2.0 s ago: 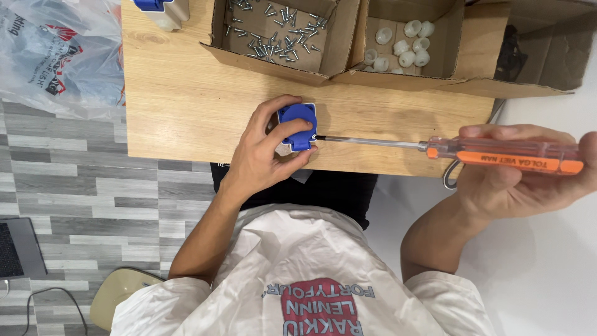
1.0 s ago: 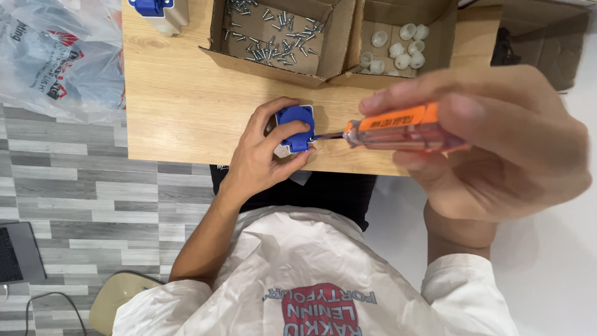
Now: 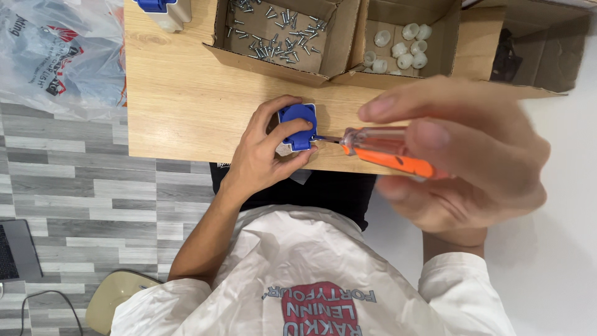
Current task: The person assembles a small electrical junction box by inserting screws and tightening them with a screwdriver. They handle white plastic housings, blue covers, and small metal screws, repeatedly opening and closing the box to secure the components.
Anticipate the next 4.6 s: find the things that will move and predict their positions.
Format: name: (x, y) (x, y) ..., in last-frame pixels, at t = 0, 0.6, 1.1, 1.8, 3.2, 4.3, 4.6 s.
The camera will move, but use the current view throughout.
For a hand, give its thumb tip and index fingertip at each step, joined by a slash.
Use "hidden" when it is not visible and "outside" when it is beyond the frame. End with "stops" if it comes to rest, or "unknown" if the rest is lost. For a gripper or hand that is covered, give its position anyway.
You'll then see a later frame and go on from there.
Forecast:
white junction box with blue cover: (298, 127) (267, 133) (228, 114) (236, 117) (246, 127) stops
orange-handled screwdriver: (356, 142) (413, 146) (334, 155) (335, 163) (342, 166) (329, 178) (336, 170)
left hand: (315, 145)/(308, 124) (281, 156)/(250, 112) (237, 104)/(227, 80) (264, 136)/(237, 90) (261, 134)/(244, 102) (268, 139)/(251, 108) (268, 136)/(249, 107)
right hand: (376, 191)/(420, 140) (454, 170)/(507, 135) (352, 169)/(359, 153) (349, 176)/(358, 159) (364, 178)/(374, 172) (352, 192)/(339, 187) (353, 180)/(358, 167)

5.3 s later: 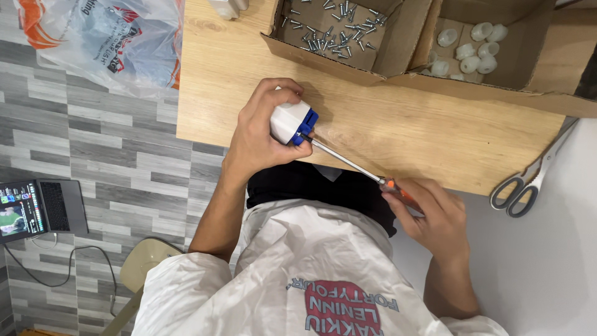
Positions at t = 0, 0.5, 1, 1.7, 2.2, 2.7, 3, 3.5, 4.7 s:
white junction box with blue cover: (293, 122) (295, 123) (296, 128) (297, 128) (295, 127) (293, 128) (294, 127) (295, 132) (279, 115)
orange-handled screwdriver: (371, 176) (362, 181) (356, 191) (356, 193) (367, 185) (353, 190) (363, 185) (359, 202) (400, 135)
left hand: (310, 133)/(297, 100) (314, 134)/(300, 103) (314, 140)/(304, 108) (316, 142)/(304, 109) (311, 136)/(300, 106) (314, 140)/(301, 109) (315, 140)/(302, 109) (314, 144)/(303, 115) (286, 116)/(261, 101)
right hand: (386, 191)/(396, 180) (371, 204)/(375, 182) (378, 202)/(363, 204) (372, 210)/(365, 203) (378, 200)/(383, 182) (372, 207)/(361, 207) (373, 201)/(376, 181) (374, 202)/(362, 225) (406, 162)/(401, 150)

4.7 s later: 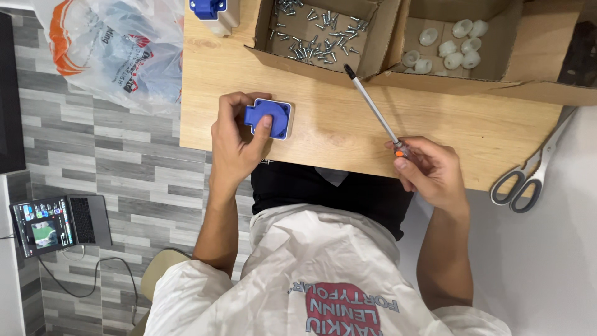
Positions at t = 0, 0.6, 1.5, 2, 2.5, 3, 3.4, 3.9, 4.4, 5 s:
white junction box with blue cover: (270, 119) (288, 119) stops
orange-handled screwdriver: (390, 133) (401, 127) (402, 125) (403, 123) stops
left hand: (274, 119)/(251, 106) (311, 29)/(299, 27) (309, 50)/(329, 62) (316, 56)/(326, 62) (284, 139)/(288, 142) (287, 139)/(297, 149) (289, 139)/(299, 150) (288, 147)/(297, 152) (289, 143)/(295, 153) (298, 140)/(288, 125)
right hand: (398, 159)/(392, 147) (404, 153)/(396, 141) (405, 152)/(397, 139) stops

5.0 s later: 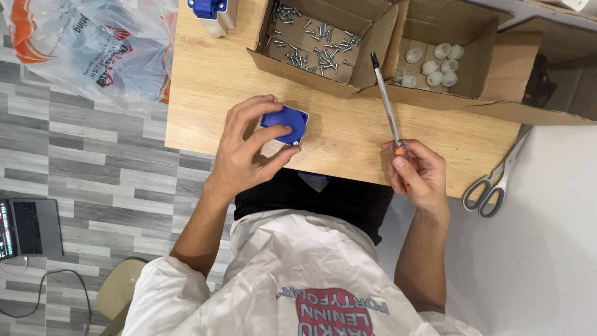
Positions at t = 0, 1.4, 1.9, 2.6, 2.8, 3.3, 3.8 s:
white junction box with blue cover: (286, 124) (283, 127) (279, 139) (279, 145) (279, 145) (279, 147) (281, 157)
orange-handled screwdriver: (395, 132) (387, 172) (387, 179) stops
small metal screw: (296, 143) (291, 147) (293, 149) (295, 154) (295, 154) (298, 157) (300, 160)
left hand: (300, 145)/(292, 130) (299, 144)/(262, 104) (287, 161)/(271, 121) (286, 164)/(279, 126) (285, 163)/(279, 126) (286, 163)/(281, 128) (291, 165)/(292, 137)
right hand: (397, 159)/(387, 147) (402, 192)/(415, 179) (408, 193)/(416, 181) (401, 194)/(409, 179) (401, 194)/(408, 179) (404, 196)/(410, 181) (407, 195)/(412, 187)

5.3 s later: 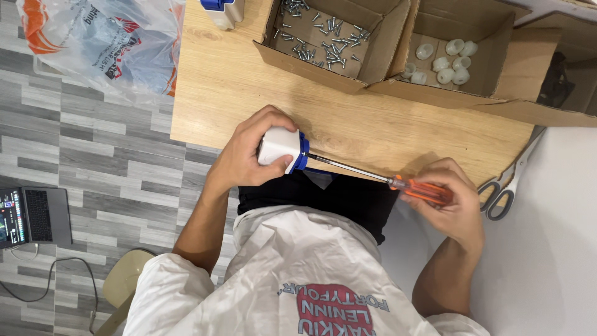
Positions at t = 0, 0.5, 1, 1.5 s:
right hand: (400, 200)/(411, 173) (411, 185)/(399, 175) (398, 193)/(398, 177) (399, 194)/(412, 179)

